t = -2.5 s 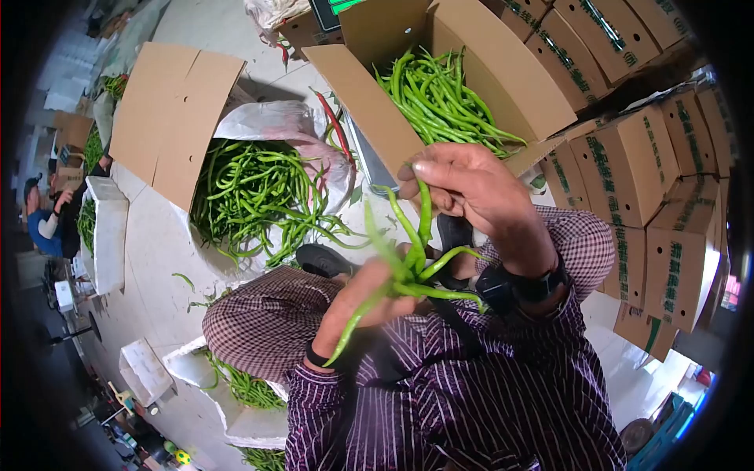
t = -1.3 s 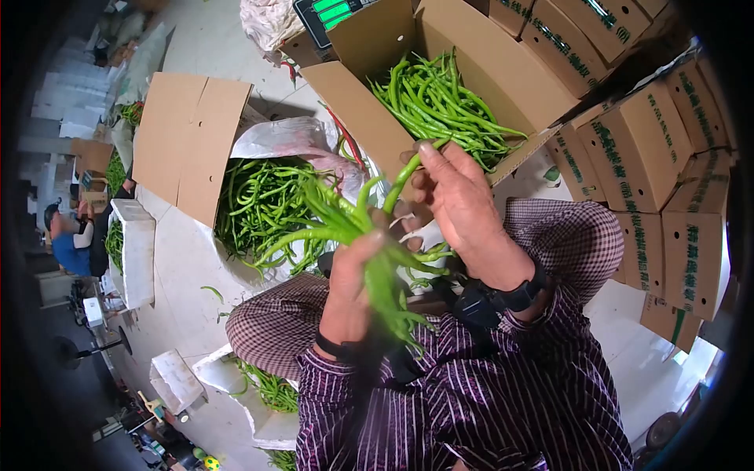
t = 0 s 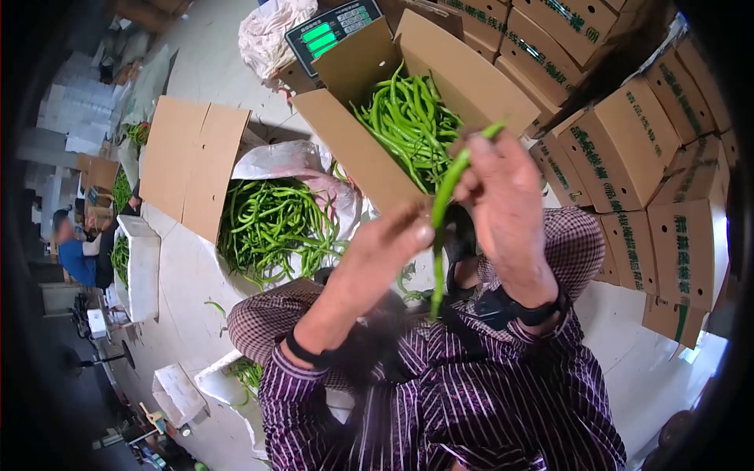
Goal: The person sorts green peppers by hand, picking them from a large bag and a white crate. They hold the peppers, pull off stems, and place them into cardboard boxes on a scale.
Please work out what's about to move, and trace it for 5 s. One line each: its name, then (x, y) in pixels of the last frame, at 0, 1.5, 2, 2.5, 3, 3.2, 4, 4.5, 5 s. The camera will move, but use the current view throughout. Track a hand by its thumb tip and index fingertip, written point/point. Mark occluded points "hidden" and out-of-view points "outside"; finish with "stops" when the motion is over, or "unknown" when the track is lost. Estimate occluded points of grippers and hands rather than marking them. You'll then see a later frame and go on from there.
bunch of long green peppers: hidden hidden hidden hidden hidden hidden (259, 212) (236, 223) (185, 241)
left hand: (420, 218)/(428, 202) (253, 379)/(244, 370) (240, 241)/(227, 224) (231, 231)/(226, 232) (237, 215)/(237, 205) (235, 219)/(233, 203) (250, 217)/(250, 206) (231, 235)/(228, 218) (188, 232)/(185, 223)
right hand: (476, 143)/(459, 137) (329, 236)/(333, 240) (354, 254)/(356, 258) (353, 259)/(356, 262) (347, 261)/(351, 263) (350, 257)/(355, 259) (303, 218)/(305, 212) (300, 204)/(301, 206) (295, 182)/(292, 184)

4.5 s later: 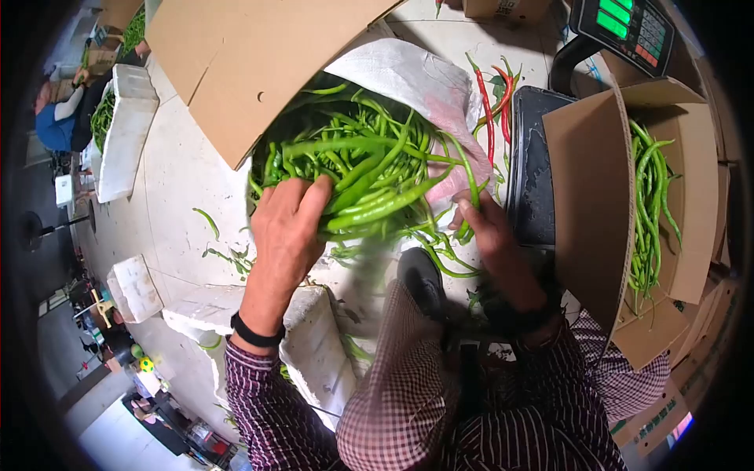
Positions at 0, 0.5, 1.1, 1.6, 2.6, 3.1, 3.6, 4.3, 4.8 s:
bunch of long green peppers: (336, 194) (234, 306) outside outside outside (462, 375) (488, 431) (532, 423) (517, 435)
small bunch of green peppers: (471, 188) (531, 218) (605, 379) (635, 407) (649, 357) hidden (699, 370) (659, 382) (699, 327)
left hand: (311, 209)/(324, 180) (252, 300)/(229, 232) unknown
right hand: (465, 206)/(457, 203) (529, 215)/(510, 203) (622, 367)/(614, 338) (639, 408)/(640, 384) (683, 335)/(673, 318) unknown

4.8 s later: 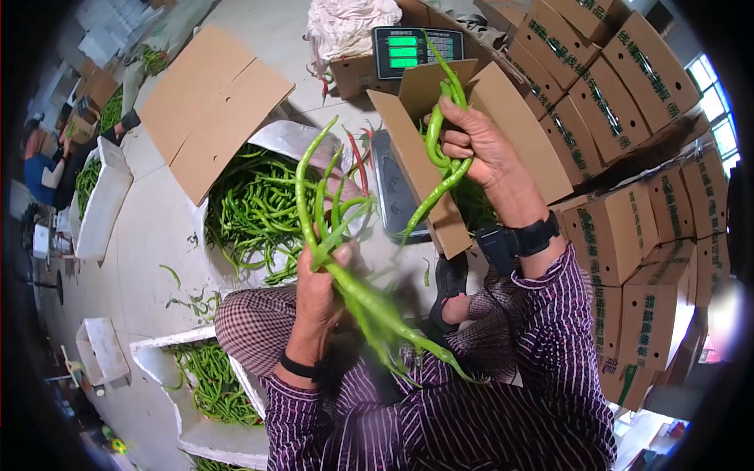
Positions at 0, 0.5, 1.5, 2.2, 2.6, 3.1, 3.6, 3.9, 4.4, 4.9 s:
bunch of long green peppers: (336, 259) (335, 259) (338, 268) (331, 277) (341, 272) (347, 264) (384, 233) (390, 226) (404, 231) (384, 233)
small bunch of green peppers: (448, 141) (483, 118) hidden hidden hidden hidden hidden hidden hidden hidden
slender green pepper: hidden hidden (364, 149) (171, 399) hidden hidden hidden hidden hidden hidden
left hand: (345, 247)/(344, 236) (349, 246)/(341, 225) (355, 261)/(360, 220) (314, 236)/(323, 232) (320, 233)/(332, 224) (339, 234)/(340, 218) (318, 254)/(310, 223) (347, 253)/(355, 241) (395, 298)/(395, 270) (396, 260)/(392, 241)
right hand: (447, 100)/(441, 108) (469, 104)/(469, 102) (386, 85)/(372, 96) (168, 239)/(178, 222) (380, 254)/(376, 255) (352, 288)/(345, 250) (383, 265)/(383, 244) (391, 260)/(401, 235) (395, 265)/(395, 239) (407, 272)/(406, 247)

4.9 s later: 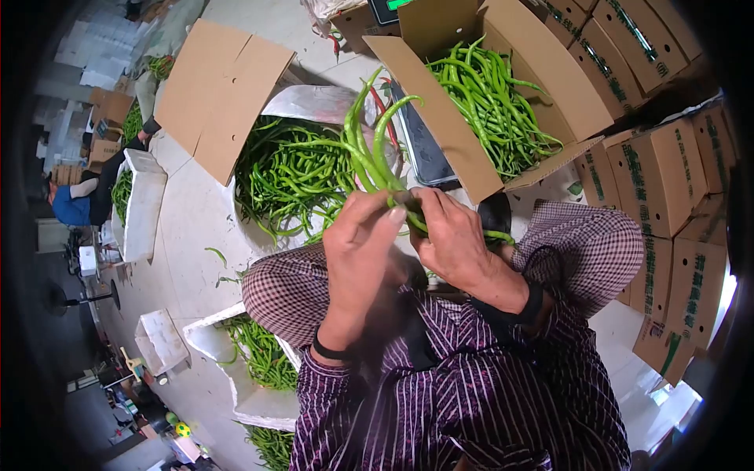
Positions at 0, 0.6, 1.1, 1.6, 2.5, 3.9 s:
bunch of long green peppers: (389, 183) (396, 217) (395, 199) (373, 215) (383, 221) (370, 231)
thin green pepper: hidden (355, 211) (173, 338) hidden hidden hidden
left hand: (399, 213)/(396, 191) (291, 199)/(296, 188) (116, 322)/(114, 315) (323, 288)/(307, 250) (343, 229)/(351, 205) (279, 217)/(281, 214)
right hand: (424, 225)/(419, 196) (417, 242)/(413, 212) (409, 240)/(403, 211) (397, 265)/(389, 234) (423, 239)/(415, 228) (433, 212)/(417, 204)

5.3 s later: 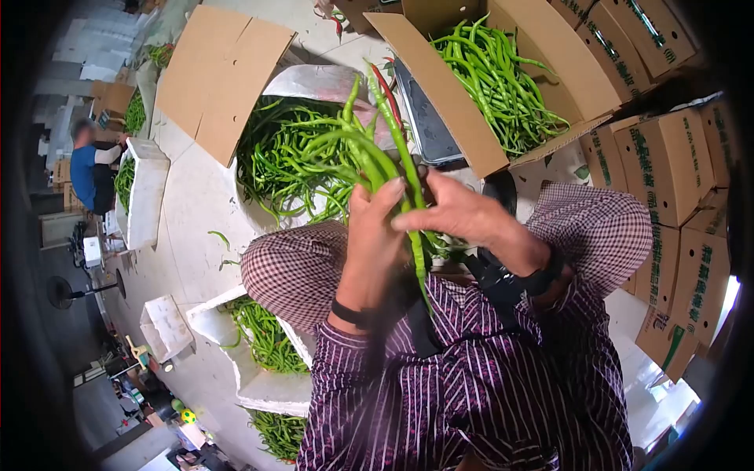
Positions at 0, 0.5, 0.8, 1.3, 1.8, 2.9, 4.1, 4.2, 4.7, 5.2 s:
bunch of long green peppers: (386, 179) (395, 184) (404, 188) (410, 199) (407, 208) (423, 199) outside outside (469, 56) hidden
left hand: (400, 181)/(395, 156) (390, 198)/(390, 154) (396, 212)/(387, 154) (361, 185)/(352, 158) (359, 180)/(359, 168) (221, 296)/(214, 286) (217, 196)/(226, 176) (239, 185)/(248, 170) (308, 211)/(311, 208) (294, 189)/(290, 175)
right hand: (397, 214)/(390, 162) (416, 217)/(409, 181) (409, 245)/(412, 202) (413, 257)/(415, 238) (416, 250)/(415, 228) (414, 250)/(408, 224) (531, 26)/(511, 9) (528, 24)/(513, 8) (537, 91)/(523, 61) (399, 223)/(398, 213)

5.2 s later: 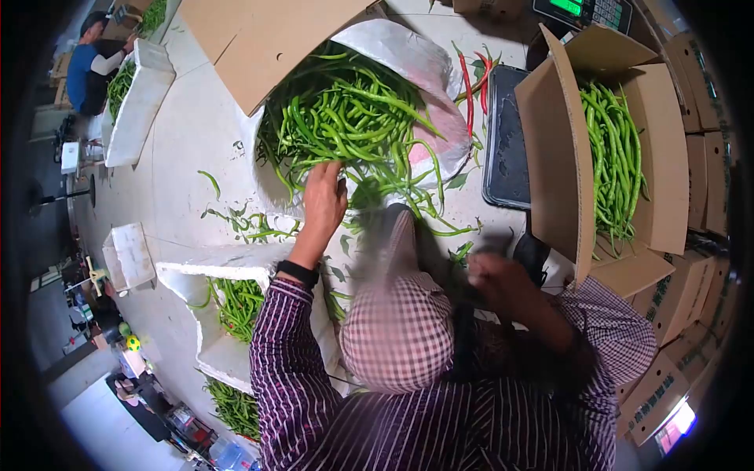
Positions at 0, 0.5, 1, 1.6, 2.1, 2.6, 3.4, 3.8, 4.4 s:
bunch of light and dark green peppers: hidden hidden hidden hidden hidden (293, 112) (304, 118) (290, 146) (235, 104)
left hand: (339, 180)/(339, 162) (369, 203)/(366, 178) (347, 127)/(336, 105) (299, 105)/(282, 114) (301, 114)/(288, 111) (301, 103)/(287, 111) (302, 124)/(292, 108) (294, 164)/(287, 135) (229, 145)/(240, 97)
right hand: (471, 286)/(470, 270) (447, 208)/(450, 203) (427, 148)/(437, 135) (427, 162)/(426, 159) (424, 190)/(423, 186) (423, 202)/(421, 198) (424, 208)/(423, 203) (429, 206)/(428, 199) (429, 199)/(423, 187)

